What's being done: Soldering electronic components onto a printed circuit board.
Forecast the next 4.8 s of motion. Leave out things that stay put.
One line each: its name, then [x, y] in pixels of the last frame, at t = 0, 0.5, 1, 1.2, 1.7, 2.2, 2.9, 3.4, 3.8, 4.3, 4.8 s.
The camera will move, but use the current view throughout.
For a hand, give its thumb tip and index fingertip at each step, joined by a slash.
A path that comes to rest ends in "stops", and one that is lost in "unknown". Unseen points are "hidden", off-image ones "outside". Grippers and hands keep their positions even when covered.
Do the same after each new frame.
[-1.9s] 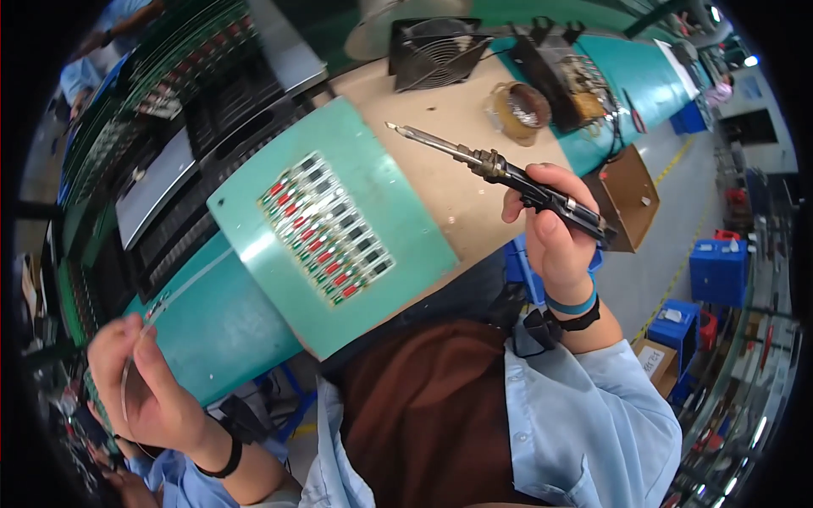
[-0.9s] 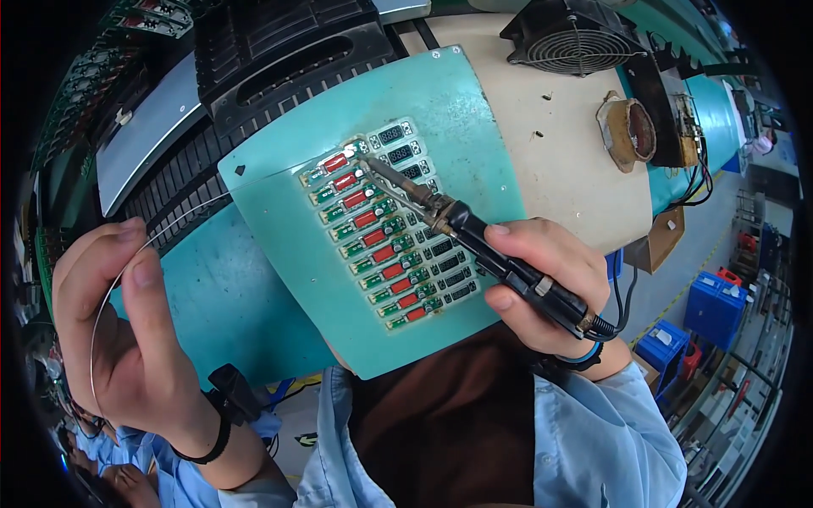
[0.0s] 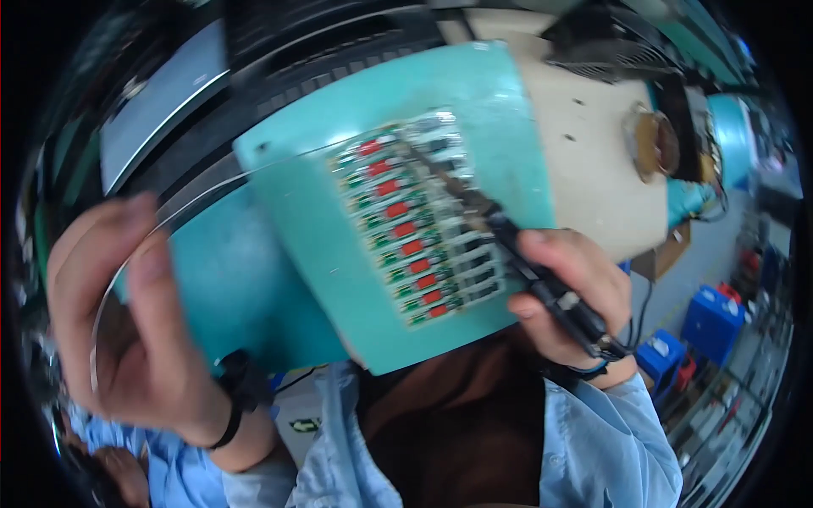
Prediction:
black soldering iron: [506, 237] [551, 238] [539, 250] [531, 248] [515, 242] [509, 240] [505, 241] [500, 240] [500, 239] [528, 246] [509, 261]
thin silver solder wire: [156, 229] [183, 243] [162, 221] [179, 211] [181, 221] [178, 224] [186, 212] [190, 209] [197, 206] [182, 220] [195, 231]
left hand: [132, 239]/[121, 206] [186, 235]/[163, 224] [152, 236]/[140, 219] [168, 222]/[155, 209] [164, 232]/[157, 209] [162, 233]/[152, 203] [160, 228]/[161, 195] [166, 225]/[168, 192] [176, 218]/[177, 187] [165, 232]/[157, 198] [176, 245]/[165, 210]
right hand: [502, 317]/[525, 232] [547, 311]/[571, 233] [526, 320]/[557, 242] [518, 306]/[545, 249] [503, 316]/[528, 238] [499, 319]/[524, 236] [492, 325]/[518, 238] [488, 326]/[515, 240] [488, 327]/[516, 241] [508, 319]/[538, 253] [506, 321]/[524, 265]

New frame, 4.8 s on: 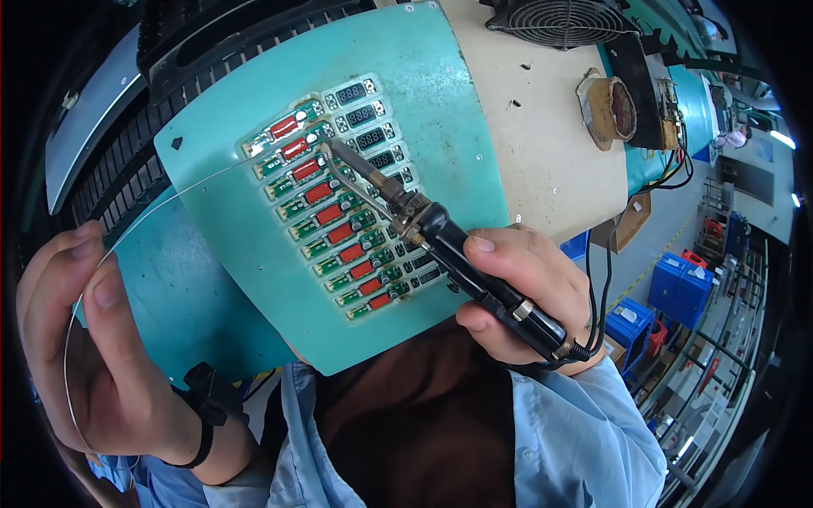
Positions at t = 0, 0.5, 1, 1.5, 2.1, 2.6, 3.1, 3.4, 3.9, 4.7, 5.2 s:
black soldering iron: [445, 241] [438, 237] [434, 239] [465, 243] [444, 255] [442, 256] [464, 260] [453, 274] [449, 275] [447, 273] [472, 280]
thin silver solder wire: [105, 255] [103, 245] [105, 235] [105, 255] [119, 254] [135, 253] [113, 267] [131, 279] [135, 290] [146, 267] [135, 293]
left hand: [91, 273]/[76, 238] [98, 206]/[87, 190] [100, 200]/[86, 187] [104, 202]/[89, 189] unknown
right hand: [451, 310]/[462, 243] [445, 318]/[458, 239] [446, 309]/[451, 241] [466, 319]/[486, 257] [456, 321]/[461, 263] [453, 328]/[458, 265] [465, 331]/[480, 280] [465, 339]/[477, 293] [463, 345]/[475, 286] [458, 348]/[471, 285] [477, 347]/[496, 304]

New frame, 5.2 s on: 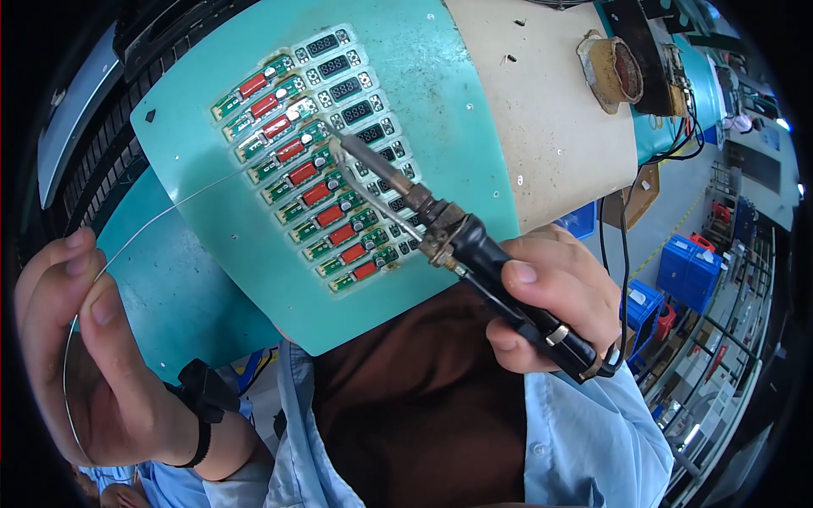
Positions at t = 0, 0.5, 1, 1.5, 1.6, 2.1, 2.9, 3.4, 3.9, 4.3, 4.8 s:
black soldering iron: [467, 241] [448, 253] [443, 252] [450, 256] [467, 258] [456, 271] [451, 270] [450, 274] [480, 298] [458, 291] [452, 290]
thin silver solder wire: [104, 268] [119, 262] [126, 253] [120, 258] [116, 264] [143, 269] [159, 262] [149, 266] [166, 289] [175, 282] [180, 276]
left hand: [79, 284]/[75, 251] [101, 274]/[87, 237] [107, 262]/[95, 229] [98, 272]/[93, 238] [99, 277]/[91, 244] [124, 279]/[111, 251] [134, 272]/[129, 242] [122, 273]/[122, 244] [138, 298]/[130, 270] [154, 288]/[145, 264] [159, 284]/[153, 257]
right hand: [477, 321]/[496, 267] [468, 318]/[474, 272] [462, 318]/[466, 271] [466, 330]/[478, 278] [473, 331]/[486, 284] [474, 331]/[483, 292] [469, 333]/[474, 291] [465, 334]/[474, 294] [485, 352]/[503, 323] [473, 343]/[483, 313] [465, 344]/[473, 311]

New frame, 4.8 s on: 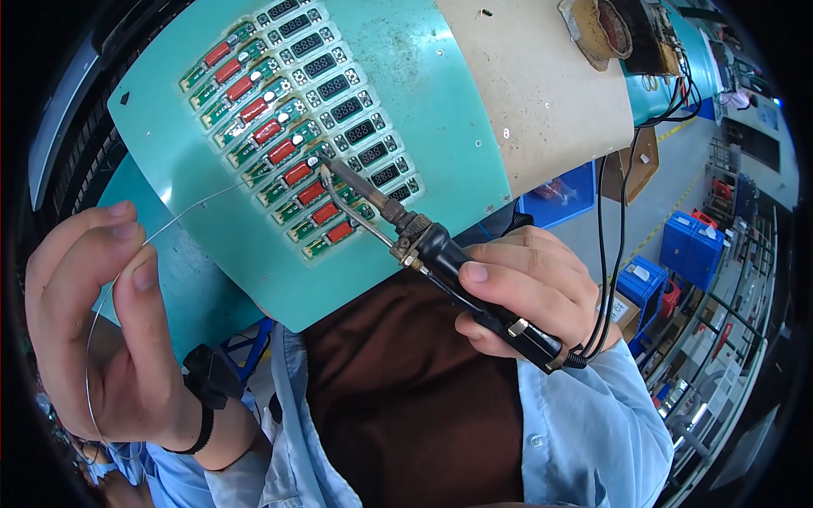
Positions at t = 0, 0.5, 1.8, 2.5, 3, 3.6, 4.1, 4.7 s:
black soldering iron: [436, 250] [435, 251] [446, 266] [452, 267] [463, 281] [454, 279] [454, 279] [472, 285]
thin silver solder wire: [144, 244] [137, 245] [177, 251] [158, 258] [184, 272] [197, 265] [180, 254] [188, 265]
left hand: [126, 255]/[116, 223] [118, 257]/[106, 227] [155, 264]/[152, 239] [138, 266]/[135, 242] [166, 281]/[159, 264] [169, 273]/[172, 257] [153, 261]/[156, 243] [159, 274]/[162, 258]
right hand: [456, 313]/[459, 269] [456, 315]/[459, 272] [464, 328]/[474, 286] [469, 321]/[478, 289] [480, 328]/[487, 301] [472, 325]/[478, 299] [473, 329]/[479, 298] [483, 337]/[498, 305]

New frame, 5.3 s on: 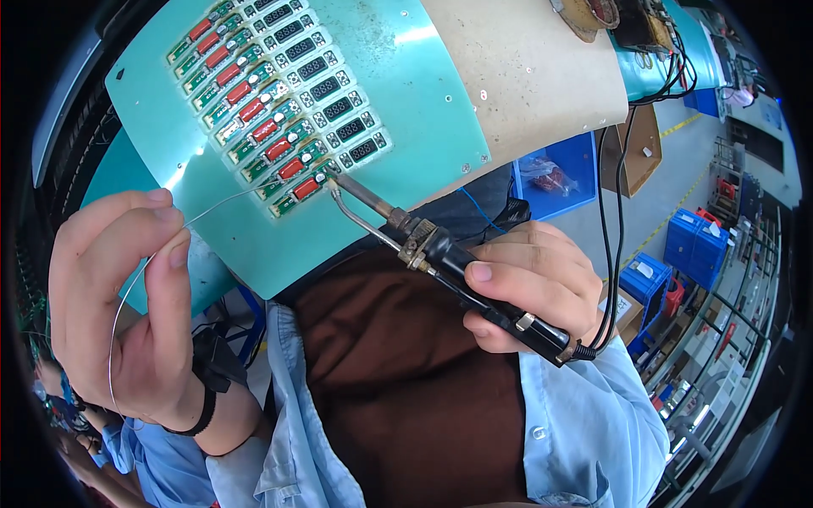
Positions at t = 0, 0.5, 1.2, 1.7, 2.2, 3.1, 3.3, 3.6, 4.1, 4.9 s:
black soldering iron: [442, 253] [436, 256] [436, 257] [470, 253] [679, 96] [626, 25] [615, 18] stops
thin silver solder wire: [184, 225] [194, 221] [190, 221] [170, 225] [136, 261] hidden hidden hidden hidden [130, 270]
green circuit board fixture with orange hinged lid: [280, 94] [280, 94] [280, 94] [280, 94] [280, 94] [280, 94] [280, 94] [280, 94] [280, 94] [304, 79]
left hand: [162, 232]/[158, 212] [175, 229]/[170, 208] [170, 227]/[163, 208] [154, 229]/[147, 212] [140, 253]/[130, 246] [144, 203]/[136, 194] [144, 287]/[136, 284] [184, 258]/[181, 259] [177, 375]/[165, 264] [237, 177]/[200, 141]
right hand: [462, 316]/[472, 270] [459, 308]/[462, 273] [458, 311]/[462, 275] [480, 310]/[495, 269] [636, 109]/[651, 91] [598, 31]/[587, 14] [552, 12]/outside [429, 87]/[404, 85] [340, 307]/[343, 282] [435, 63]/[425, 11]

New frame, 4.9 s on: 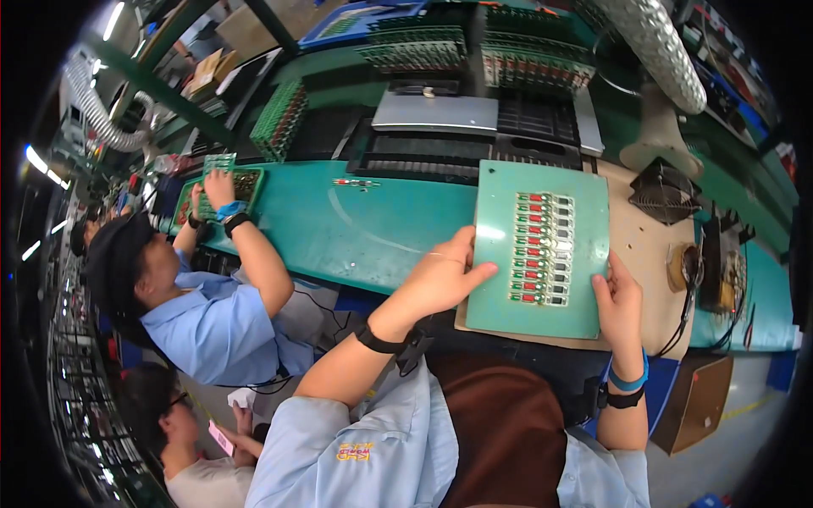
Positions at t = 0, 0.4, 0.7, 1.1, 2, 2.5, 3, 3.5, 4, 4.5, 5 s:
thin silver solder wire: [387, 241] [372, 261] [353, 275] [361, 345] [395, 321] [409, 321] [423, 320] [434, 331] [381, 289] [400, 211] [399, 202]
green circuit board fixture with orange hinged lid: [541, 250] [542, 261] [557, 242] [602, 267] [554, 260] [539, 241] [541, 234] [530, 240] [548, 242] [538, 243] [536, 241]
left hand: [488, 267]/[480, 234] [493, 279]/[486, 236] [517, 277]/[514, 208] [529, 329]/[581, 306] [456, 264]/[456, 242] [442, 242]/[436, 224] [462, 290]/[463, 271] [460, 282]/[455, 267] [430, 236]/[438, 210] [458, 136]/[462, 116] [459, 129]/[461, 111]
right hand: [595, 280]/[605, 249] [593, 300]/[602, 269] [602, 291]/[620, 257] [695, 297]/[680, 256] [620, 308]/[612, 270] [576, 277]/[585, 271] [545, 313]/[560, 302] [565, 314]/[574, 293] [626, 294]/[629, 259] [560, 278]/[569, 217] [542, 268]/[537, 217]

